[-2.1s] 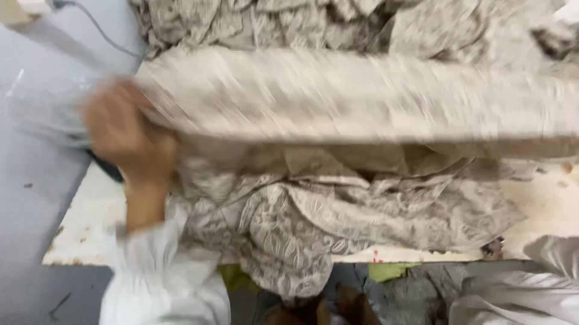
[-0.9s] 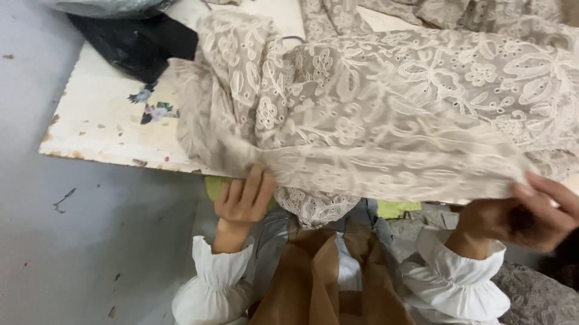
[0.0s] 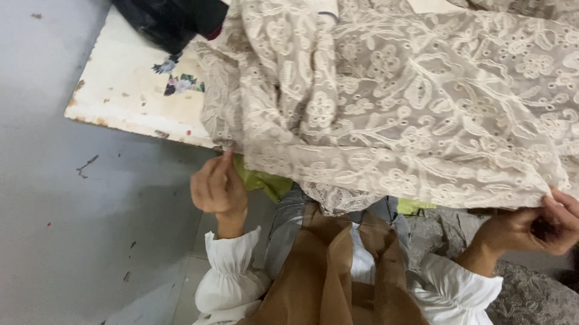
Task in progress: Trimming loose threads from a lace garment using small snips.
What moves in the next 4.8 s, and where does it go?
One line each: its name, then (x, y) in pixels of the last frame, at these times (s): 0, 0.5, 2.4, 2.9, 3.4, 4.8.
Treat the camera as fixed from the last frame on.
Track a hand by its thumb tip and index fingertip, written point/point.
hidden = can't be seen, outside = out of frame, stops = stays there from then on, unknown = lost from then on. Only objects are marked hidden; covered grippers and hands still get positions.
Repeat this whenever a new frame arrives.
beige lace garment: (389, 104) (398, 119) hidden hidden hidden hidden
beige lace garment: hidden hidden outside outside (533, 45) hidden
small black thread snips: (543, 227) (453, 245) hidden hidden hidden hidden
left hand: (229, 150)/(227, 155) (226, 156)/(234, 168) (436, 31)/(438, 17) outside (255, 67)/(251, 82) outside
right hand: (556, 202)/(545, 201) (441, 252)/(438, 234) unknown

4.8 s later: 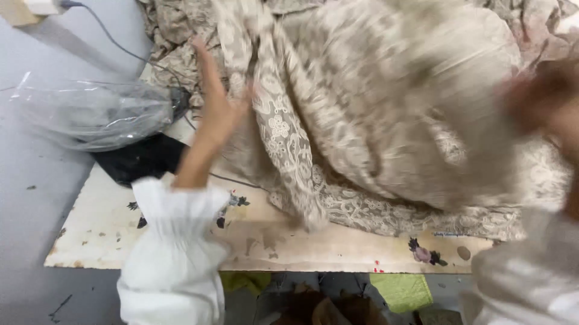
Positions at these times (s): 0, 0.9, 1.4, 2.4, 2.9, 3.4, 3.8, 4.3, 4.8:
beige lace garment: hidden (356, 161) (355, 149) (364, 150) (373, 159) (371, 161) (365, 158) stops
small black thread snips: hidden (386, 231) (385, 243) (449, 248) (444, 280) (430, 281) (400, 248) (404, 259) (401, 255)
left hand: (259, 83)/(195, 47) (343, 284)/(332, 235) (365, 272)/(347, 216) (337, 225)/(340, 220) (322, 243)/(329, 246) (391, 314)/(381, 313) (344, 236)/(342, 254) (354, 246)/(358, 264) (354, 259)/(355, 262)

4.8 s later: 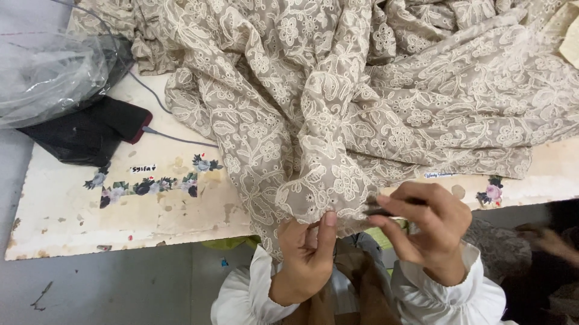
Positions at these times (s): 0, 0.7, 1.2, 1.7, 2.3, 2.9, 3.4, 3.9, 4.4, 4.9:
small black thread snips: (385, 208) (381, 222) (378, 213) (368, 214) (366, 215) (394, 207) (409, 195) (391, 231) (387, 208) (380, 209)
left hand: (332, 218)/(333, 221) (332, 219)/(332, 230) (330, 219)/(330, 205) (332, 221)/(335, 212) (335, 222)/(337, 211) (334, 208)/(326, 207) (333, 191)/(338, 196) (338, 194)/(349, 199) (334, 198)/(348, 198) (330, 195)/(333, 212)
right hand: (372, 217)/(386, 201) (364, 230)/(378, 210) (368, 217)/(381, 200) (361, 223)/(365, 206) (361, 222)/(364, 212) (369, 200)/(363, 192) (373, 187)/(376, 180) (366, 210)/(366, 202) (383, 215)/(402, 200) (375, 220)/(384, 200)

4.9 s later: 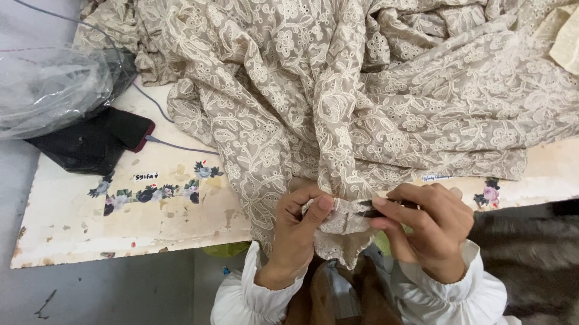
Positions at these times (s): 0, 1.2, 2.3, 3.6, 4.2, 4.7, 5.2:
beige lace garment: (339, 99) (332, 102) (327, 103) (319, 109) (318, 103) stops
small black thread snips: (376, 209) (439, 179) (507, 180) (397, 177) (329, 232) (371, 189) (395, 180)
left hand: (328, 197)/(332, 213) (282, 177)/(283, 177) (294, 247)/(281, 192) (267, 209)/(247, 188) (272, 183)/(271, 189) (298, 216)/(304, 220) (301, 208)/(292, 200)
right hand: (372, 220)/(380, 201) (429, 181)/(428, 167) (472, 170)/(469, 153) (360, 158)/(367, 156) (319, 215)/(307, 201) (352, 198)/(342, 201) (369, 176)/(372, 197)

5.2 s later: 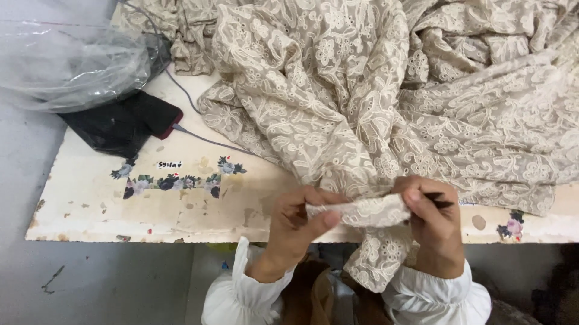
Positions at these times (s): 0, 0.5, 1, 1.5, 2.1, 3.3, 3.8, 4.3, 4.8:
beige lace garment: (366, 108) (378, 107) (379, 110) (373, 108) (368, 114) stops
small black thread snips: (434, 199) (421, 217) (402, 211) (423, 239) (385, 256) (378, 228) (389, 246) (387, 227) (432, 198)
left hand: (337, 215)/(329, 206) (337, 203)/(340, 207) (331, 204)/(331, 211) (334, 209)/(333, 212) (354, 240)/(350, 241) (340, 230)/(338, 205) (340, 229)/(338, 203) (336, 222)/(333, 220) (269, 197)/(270, 196)
right hand: (406, 191)/(406, 212) (380, 208)/(377, 207) (397, 218)/(414, 207) (397, 244)/(415, 229) (371, 223)/(373, 219) (366, 235)/(378, 225) (374, 267)/(384, 232) (367, 215)/(369, 207) (404, 183)/(409, 184)

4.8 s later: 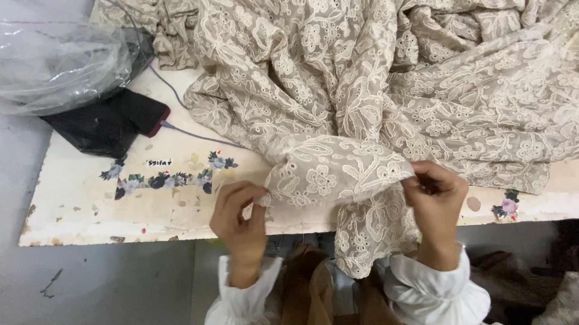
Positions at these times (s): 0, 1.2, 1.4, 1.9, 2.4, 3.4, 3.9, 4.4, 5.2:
beige lace garment: (357, 104) (353, 103) (356, 97) (363, 104) (361, 112) (358, 135) (369, 151) (385, 158) (400, 161)
small black thread snips: (425, 185) (440, 208) (388, 192) hidden hidden (424, 199) (449, 170) (504, 216) (468, 215)
left hand: (259, 192)/(260, 191) (272, 234)/(272, 230) (138, 250)/(114, 234) (289, 92)/(300, 38) (314, 245)/(312, 223) (294, 114)/(286, 113) (381, 234)/(361, 161) (412, 209)/(406, 204) (419, 225)/(426, 220)
right hand: (397, 171)/(402, 172) (402, 208)/(394, 203) (360, 189)/(382, 152) (541, 213)/(551, 200) unknown

